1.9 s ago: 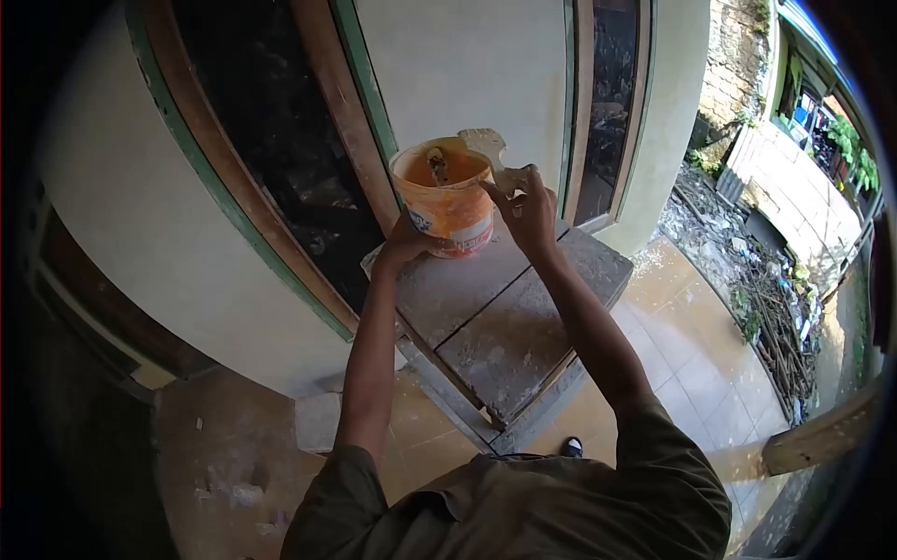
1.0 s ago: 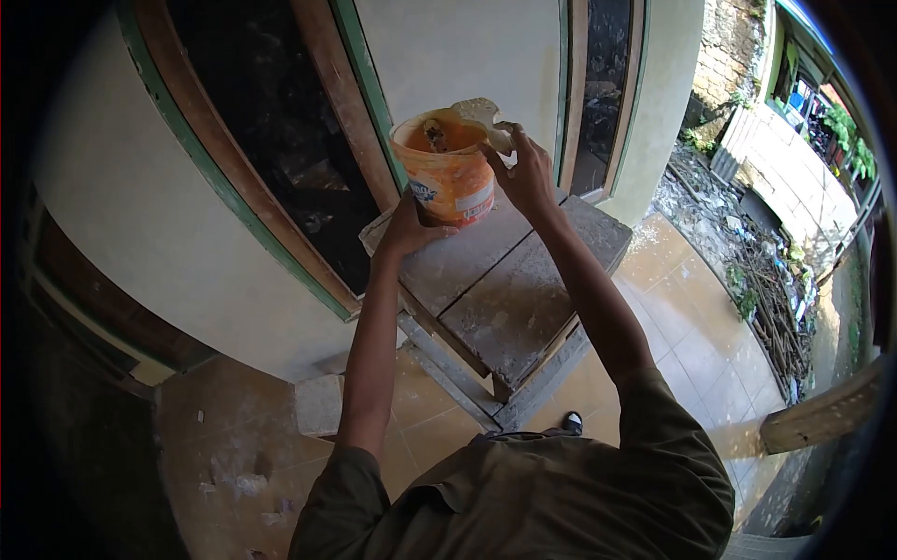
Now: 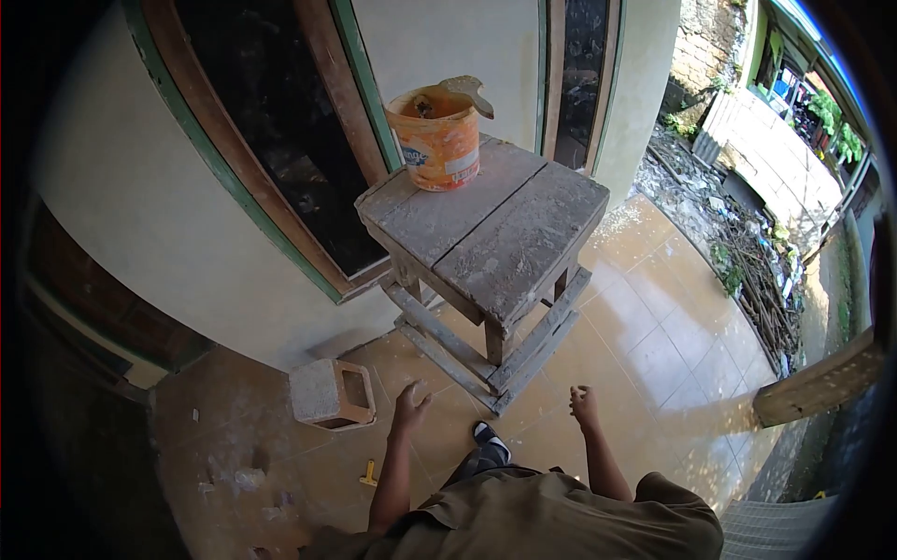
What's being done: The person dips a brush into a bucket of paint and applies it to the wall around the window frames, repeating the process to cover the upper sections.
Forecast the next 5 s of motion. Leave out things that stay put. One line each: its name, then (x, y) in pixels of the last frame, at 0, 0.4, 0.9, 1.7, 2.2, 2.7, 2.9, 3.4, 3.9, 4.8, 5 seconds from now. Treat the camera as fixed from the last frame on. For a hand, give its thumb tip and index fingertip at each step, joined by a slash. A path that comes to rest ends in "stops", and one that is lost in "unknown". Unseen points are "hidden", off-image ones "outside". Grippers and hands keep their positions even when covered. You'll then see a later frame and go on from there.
orange paint bucket: (436, 140) (436, 140) (436, 140) (436, 140) (436, 140) (436, 140) (436, 140) (436, 140) (441, 164) (442, 115) (445, 115)
left hand: (431, 395)/(422, 382) (432, 517)/(428, 516) (407, 505)/(407, 502) (363, 233)/(356, 218) (396, 172)/(392, 169) (411, 172)/(403, 167) (416, 164)/(408, 161) (411, 188)/(407, 180) (428, 216)/(417, 188) (422, 170)/(425, 141) outside
right hand: (571, 390)/(578, 388) (546, 499)/(548, 506) (557, 461)/(562, 459) (586, 175)/(587, 165) (554, 181)/(568, 163) (549, 176)/(571, 156) (547, 178)/(570, 159) (547, 188)/(575, 179) (500, 114)/(513, 135) (478, 100)/(490, 109) (474, 89)/(492, 110)

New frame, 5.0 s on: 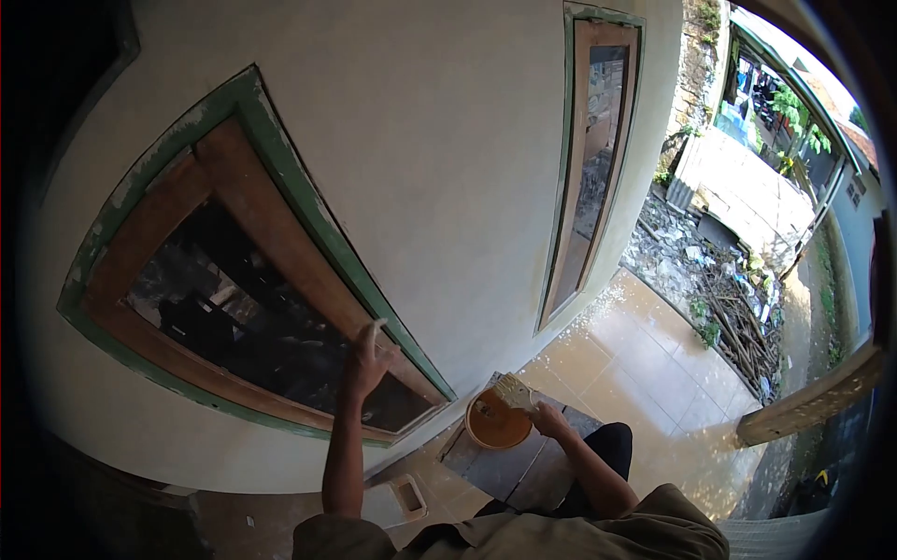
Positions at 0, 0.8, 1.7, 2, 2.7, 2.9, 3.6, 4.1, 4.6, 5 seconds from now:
wide paint brush: (517, 396) (516, 395) (518, 393) (517, 393) (521, 420) (519, 418) (521, 419) (518, 425) (514, 415) (516, 415)
left hand: (395, 349)/(383, 322) (135, 40)/(117, 61) (102, 93)/(90, 116) (81, 128)/(69, 132) (80, 127)/(71, 133) (82, 116)/(72, 128) (105, 60)/(95, 93) (103, 63)/(92, 94) (108, 65)/(101, 102) (94, 100)/(88, 122)
right hand: (523, 413)/(533, 415) (527, 415)/(532, 421) (529, 411)/(534, 417) (528, 412)/(535, 417) (520, 434)/(521, 437) (518, 430)/(517, 433) (516, 426)/(517, 433) (515, 433)/(514, 437) (524, 435)/(526, 435) (531, 434)/(531, 432)

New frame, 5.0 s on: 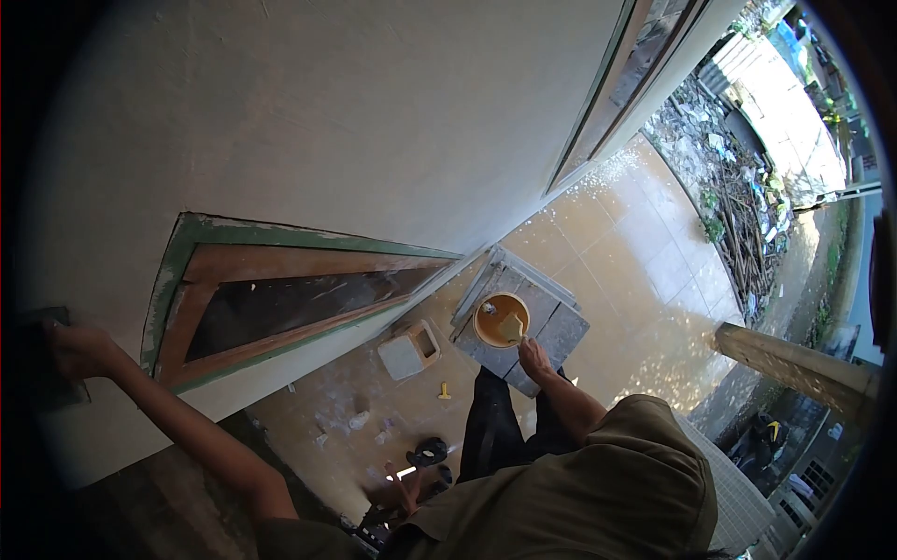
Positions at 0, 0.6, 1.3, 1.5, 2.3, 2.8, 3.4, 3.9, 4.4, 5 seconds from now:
left hand: (50, 324)/(56, 322) (40, 286)/(54, 303) (37, 280)/(51, 266) unknown

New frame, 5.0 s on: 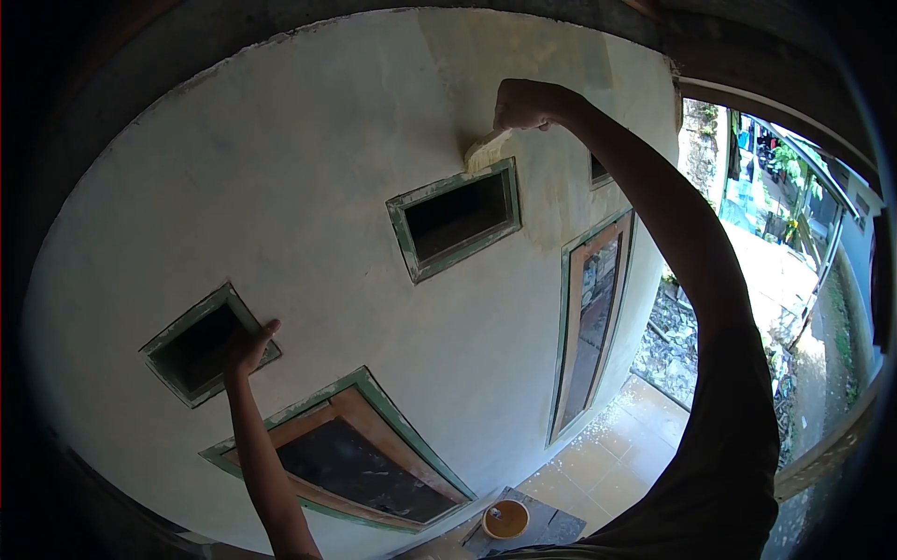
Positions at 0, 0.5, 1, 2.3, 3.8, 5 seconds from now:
wide paint brush: (488, 151) (466, 13) (511, 171) (506, 145) (452, 8) (468, 143)
right hand: (505, 127)/(508, 132) (482, 31)/(488, 27) (535, 175)/(539, 169) (533, 132)/(529, 133) (472, 16)/(482, 21) (495, 125)/(494, 128)

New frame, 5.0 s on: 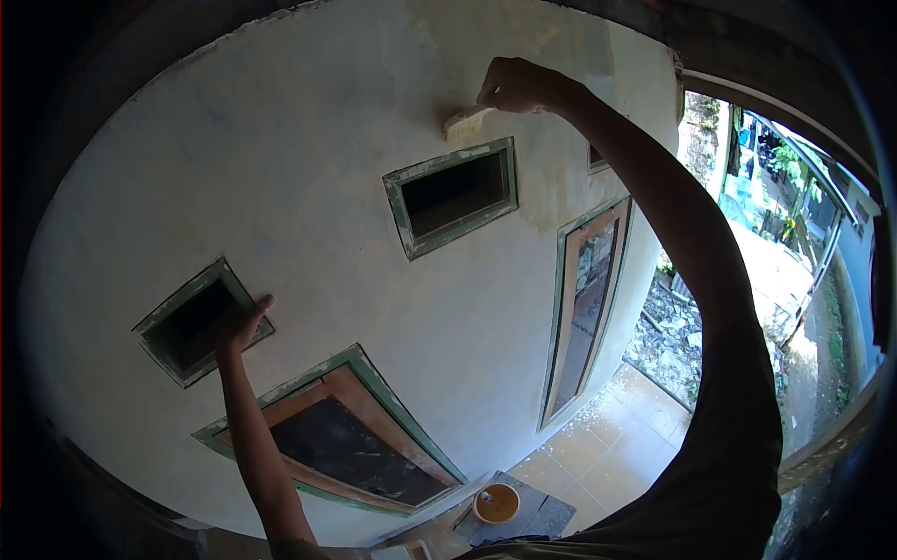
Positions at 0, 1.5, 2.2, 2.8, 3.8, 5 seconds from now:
wide paint brush: (467, 120) hidden (516, 140) (490, 6) (527, 138) outside
right hand: (494, 103)/(494, 106) outside (546, 128)/(541, 130) (516, 7)/(528, 1) (559, 138)/(554, 137) (485, 13)/(484, 3)

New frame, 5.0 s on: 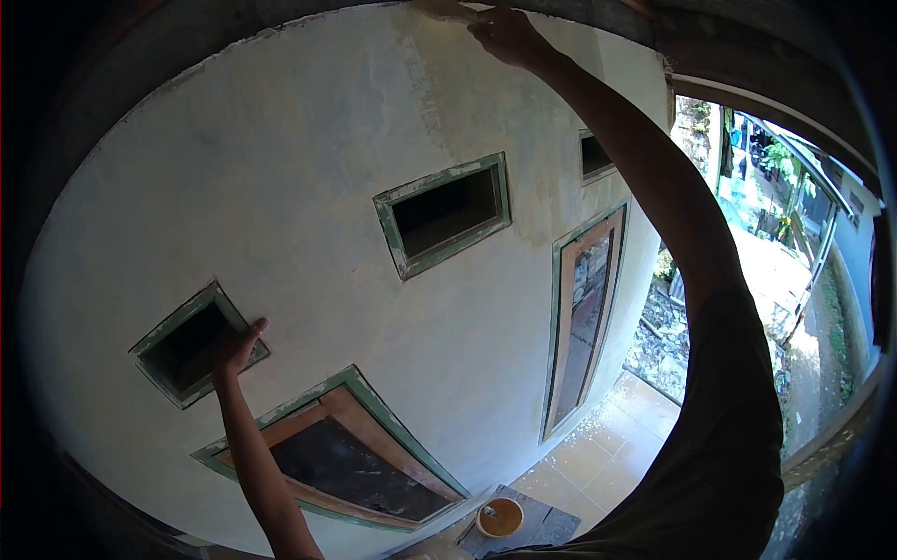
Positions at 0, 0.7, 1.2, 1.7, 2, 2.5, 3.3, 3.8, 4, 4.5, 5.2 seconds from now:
wide paint brush: (447, 11) (457, 125) (464, 150) (470, 174) (506, 278) (520, 490) (510, 523) stops
right hand: (472, 27)/(471, 16) (480, 104)/(476, 108) outside (497, 184)/(496, 173) (541, 298)/(542, 285) (527, 500)/(532, 492) (510, 528)/(511, 524) (507, 527)/(508, 523) (507, 527)/(508, 523) (512, 531)/(511, 525) (510, 525)/(515, 525)

